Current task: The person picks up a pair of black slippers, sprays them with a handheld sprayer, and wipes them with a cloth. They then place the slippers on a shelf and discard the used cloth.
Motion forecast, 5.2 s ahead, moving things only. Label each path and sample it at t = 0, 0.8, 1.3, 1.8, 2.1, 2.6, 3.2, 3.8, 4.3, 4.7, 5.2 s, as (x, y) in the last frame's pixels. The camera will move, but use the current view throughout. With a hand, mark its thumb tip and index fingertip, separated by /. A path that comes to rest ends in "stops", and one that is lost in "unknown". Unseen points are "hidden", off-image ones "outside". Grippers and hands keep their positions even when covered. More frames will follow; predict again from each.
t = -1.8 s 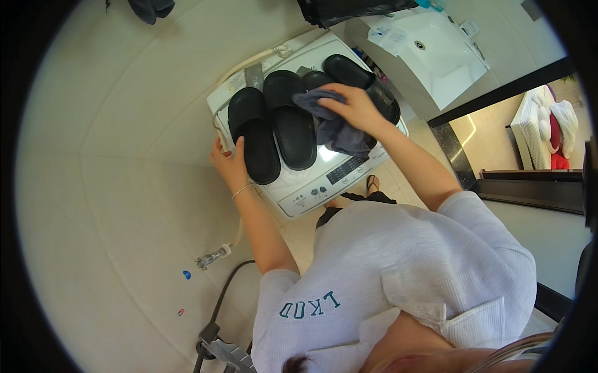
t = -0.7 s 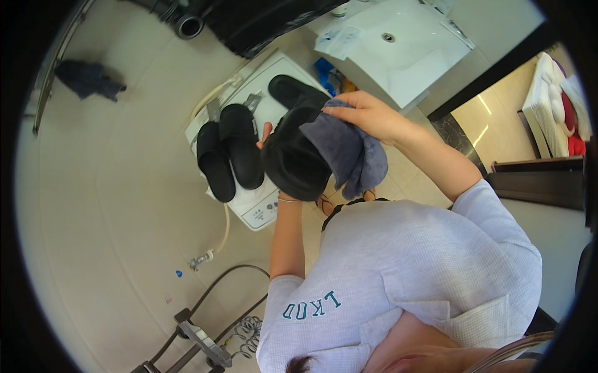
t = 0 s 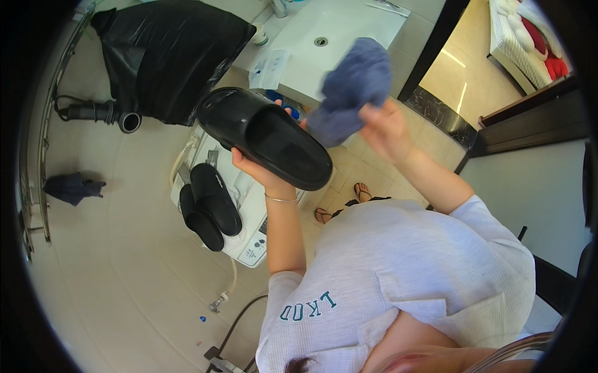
black slipper with white logo: (264, 137) (220, 164) (208, 152) (220, 165) (210, 145) (182, 179) (254, 175) (291, 194) (292, 199) (268, 205) (247, 199)
blue-gray cloth: (350, 89) (300, 186) (304, 181) (328, 154) (283, 195) (284, 214) (360, 54) (301, 139) (276, 120) (258, 128) (356, 86)
left hand: (232, 149)/(259, 106) (193, 174)/(213, 139) (188, 160)/(197, 141) (186, 173)/(219, 128) (203, 191)/(223, 138) (213, 237)/(216, 158) (259, 217)/(260, 173) (299, 223)/(273, 163) (272, 223)/(283, 174) (223, 201)/(291, 169) (204, 186)/(258, 151)
right hand: (362, 116)/(349, 107) (305, 192)/(286, 186) (308, 178)/(300, 178) (335, 125)/(315, 127) (279, 197)/(253, 183) (220, 209)/(188, 199) (349, 72)/(349, 44) (312, 99)/(285, 114) (273, 70)/(273, 87) (257, 98)/(245, 108) (363, 66)/(338, 62)

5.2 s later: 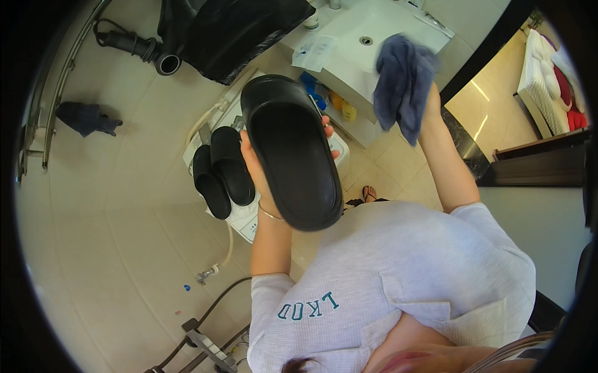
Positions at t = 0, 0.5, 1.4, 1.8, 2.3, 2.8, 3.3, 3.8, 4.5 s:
black slipper with white logo: (291, 152) (280, 123) (323, 181) (313, 123) (257, 151) (238, 183) (257, 171) (264, 143) (264, 143)
black slipper with white logo: (310, 120) (310, 120) (310, 120) (310, 120) (310, 120) (310, 120) (273, 102) (366, 120) (370, 91)
blue-gray cloth: (405, 82) (354, 169) (311, 143) (353, 58) (291, 102) (295, 207) (323, 127) (399, 122) (434, 133)
left hand: (247, 130)/(312, 110) (293, 181)/(333, 137) (321, 181)/(296, 138) (296, 158)/(300, 127) (307, 149)/(304, 142) (236, 194)/(248, 188) (254, 180)/(243, 178) (307, 162)/(275, 138) (282, 109)/(324, 81)
right hand: (414, 66)/(393, 57) (288, 142)/(272, 119) (317, 122)/(312, 103) (332, 47)/(323, 34) (283, 145)/(276, 123) (300, 193)/(295, 188) (309, 117)/(303, 103) (396, 119)/(386, 124) (424, 125)/(416, 120)

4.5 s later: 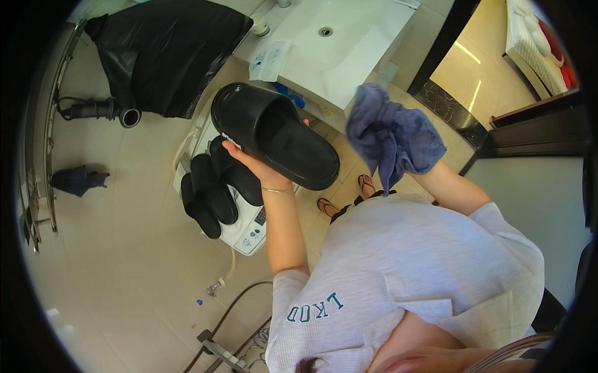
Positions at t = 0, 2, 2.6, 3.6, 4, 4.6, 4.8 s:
black slipper with white logo: (274, 133) (188, 200) (273, 128) (301, 230) (225, 212) (204, 194) (168, 231)
blue-gray cloth: (392, 135) (326, 195) (309, 171) (308, 160) (288, 83) (291, 189) (291, 208)
left hand: (226, 147)/(264, 104) (207, 231)/(208, 177) (283, 158)/(274, 135) (260, 182)/(282, 158) (194, 196)/(224, 152) (210, 217)/(215, 169) (208, 252)/(199, 207)
right hand: (379, 129)/(369, 124) (308, 199)/(293, 184) (284, 156)/(273, 120) (262, 132)/(260, 118) (301, 40)/(290, 46) (263, 191)/(240, 180) (252, 198)/(233, 187)

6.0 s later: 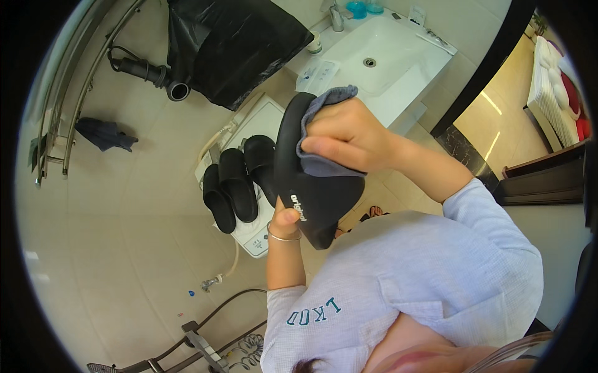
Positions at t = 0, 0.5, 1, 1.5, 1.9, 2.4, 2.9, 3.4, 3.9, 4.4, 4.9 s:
black slipper with white logo: (262, 163) (262, 163) (262, 163) (262, 163) (262, 163) (262, 163) (257, 164) (250, 188) (217, 236) (209, 266) (214, 277)
black slipper with white logo: (316, 177) (302, 148) (221, 229) (233, 255) (231, 255) (236, 229) (251, 216) (231, 209) (192, 251) (187, 283) (201, 300)
large black slipper: (238, 185) (238, 185) (238, 185) (238, 185) (238, 185) (238, 185) (238, 185) (238, 185) (238, 185) (227, 196) (233, 195)
blue-gray cloth: (325, 135) (316, 85) (279, 230) (318, 147) (306, 171) (293, 156) (298, 160) stops
left hand: (268, 192)/(295, 162) (298, 171)/(281, 151) (234, 217)/(240, 208) (237, 250)/(245, 247) (227, 261)/(230, 255) (235, 240)/(226, 237) (252, 221)/(243, 226) (235, 214)/(247, 218) (216, 261)/(220, 243) (205, 289)/(203, 280) (219, 297)/(214, 294)
right hand: (308, 148)/(311, 142) (306, 83)/(304, 76) (298, 244)/(285, 234) (311, 141)/(311, 133) (317, 186)/(304, 182) (282, 169)/(281, 153) (257, 173)/(259, 181) (258, 202)/(259, 199) (247, 260)/(234, 255) (233, 193)/(233, 191) (231, 181)/(232, 179)

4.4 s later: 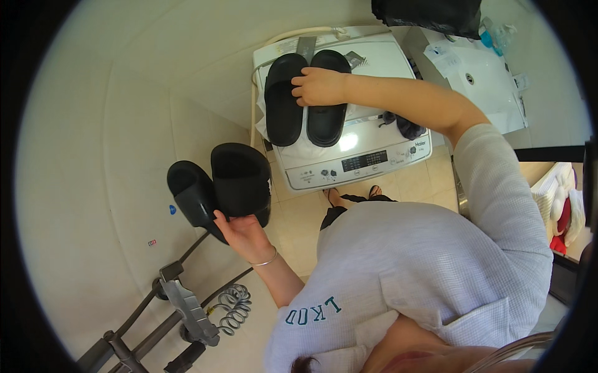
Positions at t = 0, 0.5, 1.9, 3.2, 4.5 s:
black slipper with white logo: (241, 183) (236, 200) (477, 212) (434, 134) (434, 134)
black slipper with white logo: (196, 200) (203, 231) (485, 186) (439, 140) (439, 140)
large black slipper: (284, 99) (285, 98) (489, 224) (451, 135) (461, 164)
large black slipper: (328, 101) (332, 104) (496, 213) (462, 137) (470, 162)
white packet with dark logo: hidden hidden (475, 129) (475, 129) (440, 91)
left hand: (216, 215)/(214, 200) (225, 230)/(217, 223) (472, 200)/(471, 192) (442, 149)/(441, 138) (428, 82)/(423, 75)
right hand: (311, 100)/(310, 98) (326, 87)/(328, 85) (488, 221)/(488, 221) (456, 131)/(453, 131) (466, 173)/(464, 168)

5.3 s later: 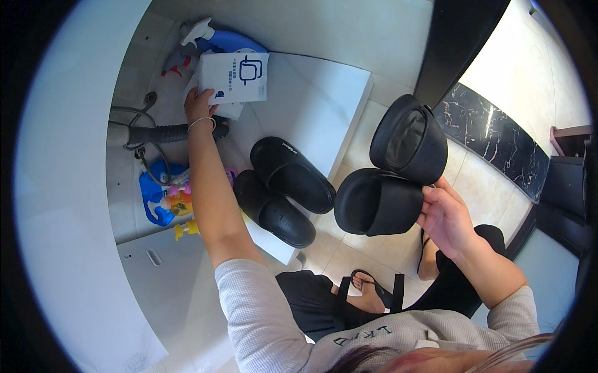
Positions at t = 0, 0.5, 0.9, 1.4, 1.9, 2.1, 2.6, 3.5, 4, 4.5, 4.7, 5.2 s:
black slipper with white logo: (292, 174) (292, 174) (292, 174) (292, 174) (293, 171) (292, 165) (287, 162) (282, 157) (299, 150) (270, 188) stops
black slipper with white logo: (275, 210) (275, 210) (275, 210) (266, 207) (267, 199) (272, 197) (277, 199) (278, 198) (295, 183) (271, 222) (271, 222) (284, 194)
large black slipper: (379, 201) (384, 214) (392, 204) (324, 148) (302, 125) (295, 120) (287, 140) stops
large black slipper: (409, 140) (413, 153) (419, 148) (345, 92) (327, 83) (316, 80) (310, 103) stops
blue-gray cloth: (123, 348) (123, 348) (123, 348) (123, 348) (123, 348) (123, 348) (123, 348) (123, 348) (123, 348) outside (323, 320) (313, 178)
white packet with dark logo: (234, 77) (227, 85) (231, 85) (214, 106) (214, 106) (214, 106) (214, 106) hidden hidden hidden hidden hidden
yellow pump bottle: (189, 228) (189, 228) (189, 228) (189, 228) (189, 228) (189, 228) (189, 228) (228, 219) (233, 229) stops
left hand: (211, 89)/(203, 87) (211, 89)/(201, 82) (219, 88)/(209, 73) (314, 222)/(289, 215) (311, 188)/(283, 177) (309, 178)/(276, 172) (277, 213)/(265, 212) (252, 218)/(226, 225) (192, 368)/outside outside (297, 317)/(282, 302) (333, 213)/(305, 208)
right hand: (428, 189)/(417, 169) (428, 199)/(420, 177) (432, 196)/(430, 176) (330, 95)/(336, 99) (313, 104)/(319, 89) (304, 98)/(308, 85) (313, 150)/(310, 136) (289, 177)/(289, 170) (317, 161)/(302, 156) (313, 312)/(289, 288) (309, 316)/(285, 294) (319, 194)/(307, 192)

